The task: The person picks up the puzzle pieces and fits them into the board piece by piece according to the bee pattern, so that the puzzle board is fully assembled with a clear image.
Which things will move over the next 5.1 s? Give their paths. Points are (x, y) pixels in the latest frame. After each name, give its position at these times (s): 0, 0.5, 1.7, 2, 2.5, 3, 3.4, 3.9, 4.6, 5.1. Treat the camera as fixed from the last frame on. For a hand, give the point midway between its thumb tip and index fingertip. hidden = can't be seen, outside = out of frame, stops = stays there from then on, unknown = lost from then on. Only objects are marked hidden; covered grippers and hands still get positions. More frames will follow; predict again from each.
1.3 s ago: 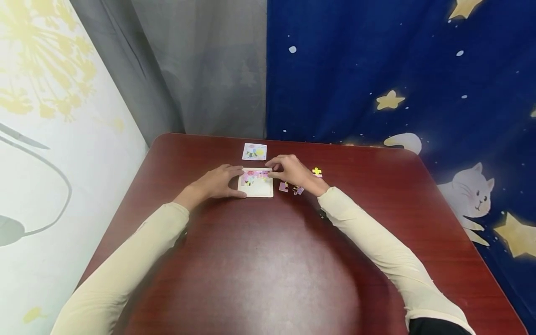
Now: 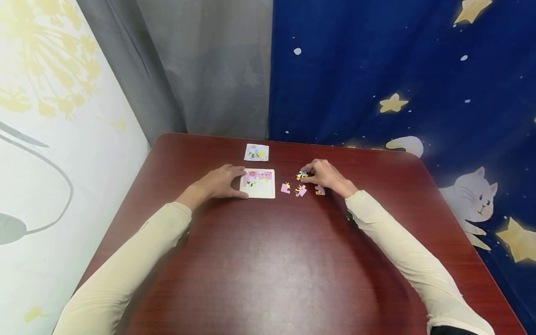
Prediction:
blue, yellow and black striped puzzle piece: (302, 175) (296, 175) (268, 179) (261, 181) (258, 182) stops
right hand: (296, 176) (290, 175) (261, 179) (257, 180) (253, 182) (252, 184) (251, 183) (253, 181) (273, 173) (286, 170)

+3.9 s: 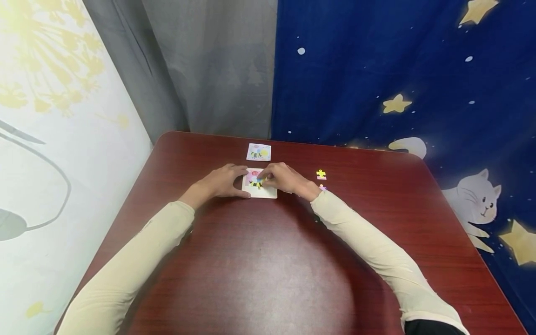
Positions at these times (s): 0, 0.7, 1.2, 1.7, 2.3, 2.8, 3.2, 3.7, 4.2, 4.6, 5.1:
yellow bee-face puzzle piece: (322, 174) hidden hidden hidden (321, 173) (317, 173) (313, 174) (305, 175) (291, 175) (281, 177) (272, 181)
right hand: (255, 181) (275, 173) (289, 170) (304, 170) (314, 174) (312, 174) (308, 174) (300, 175) (287, 175) (276, 177) (269, 181)

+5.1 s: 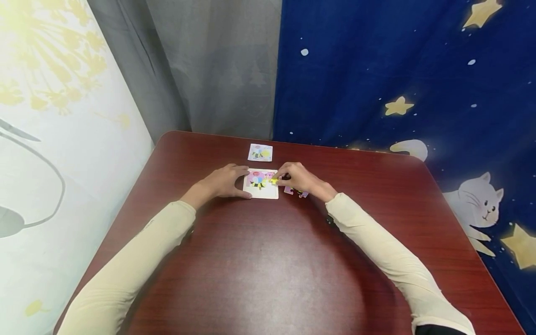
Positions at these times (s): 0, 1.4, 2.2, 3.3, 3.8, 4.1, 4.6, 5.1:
pink corner puzzle piece: (289, 190) (289, 190) (289, 190) (288, 188) (278, 185) (266, 185) (255, 187) (253, 189)
right hand: (270, 181) (263, 184) (270, 181) (282, 189) (273, 185) (262, 186) (250, 188) (246, 191)

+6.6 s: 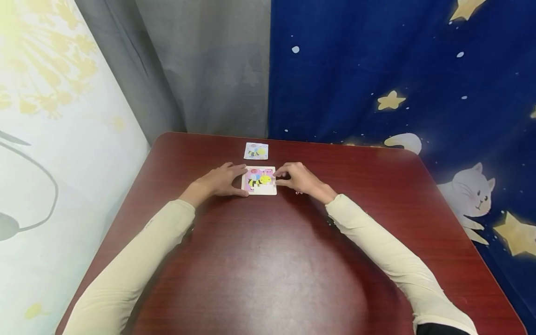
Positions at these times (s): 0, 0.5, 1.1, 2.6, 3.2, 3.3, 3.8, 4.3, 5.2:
pink puzzle piece with bee stripes: (299, 192) (299, 192) (300, 188) (291, 189) (271, 187) (268, 186) (259, 187) stops
right hand: (269, 180) (289, 179) (295, 186) (286, 190) (268, 187) (265, 186) (255, 187) stops

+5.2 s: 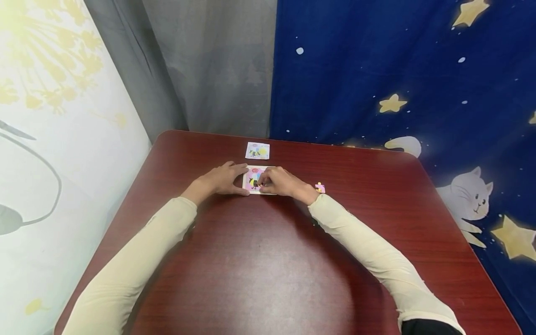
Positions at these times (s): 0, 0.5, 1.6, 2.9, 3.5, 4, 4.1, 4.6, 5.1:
pink and orange corner puzzle piece: (320, 188) (320, 188) (320, 188) (320, 188) (320, 188) (320, 188) (320, 188) (310, 187) (295, 188)
right hand: (254, 188) (253, 188) (251, 188) (291, 181) (314, 182) (315, 187) (314, 187) (304, 187) (288, 188)

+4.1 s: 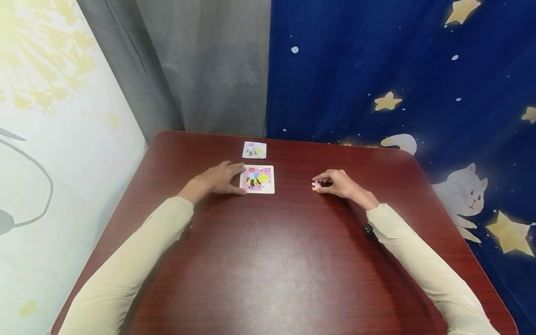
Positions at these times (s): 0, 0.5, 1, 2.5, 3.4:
pink and orange corner puzzle piece: (317, 186) (307, 186) (291, 186) (266, 186) (265, 187)
right hand: (311, 185) (301, 186) (285, 187) (260, 187) (260, 188)

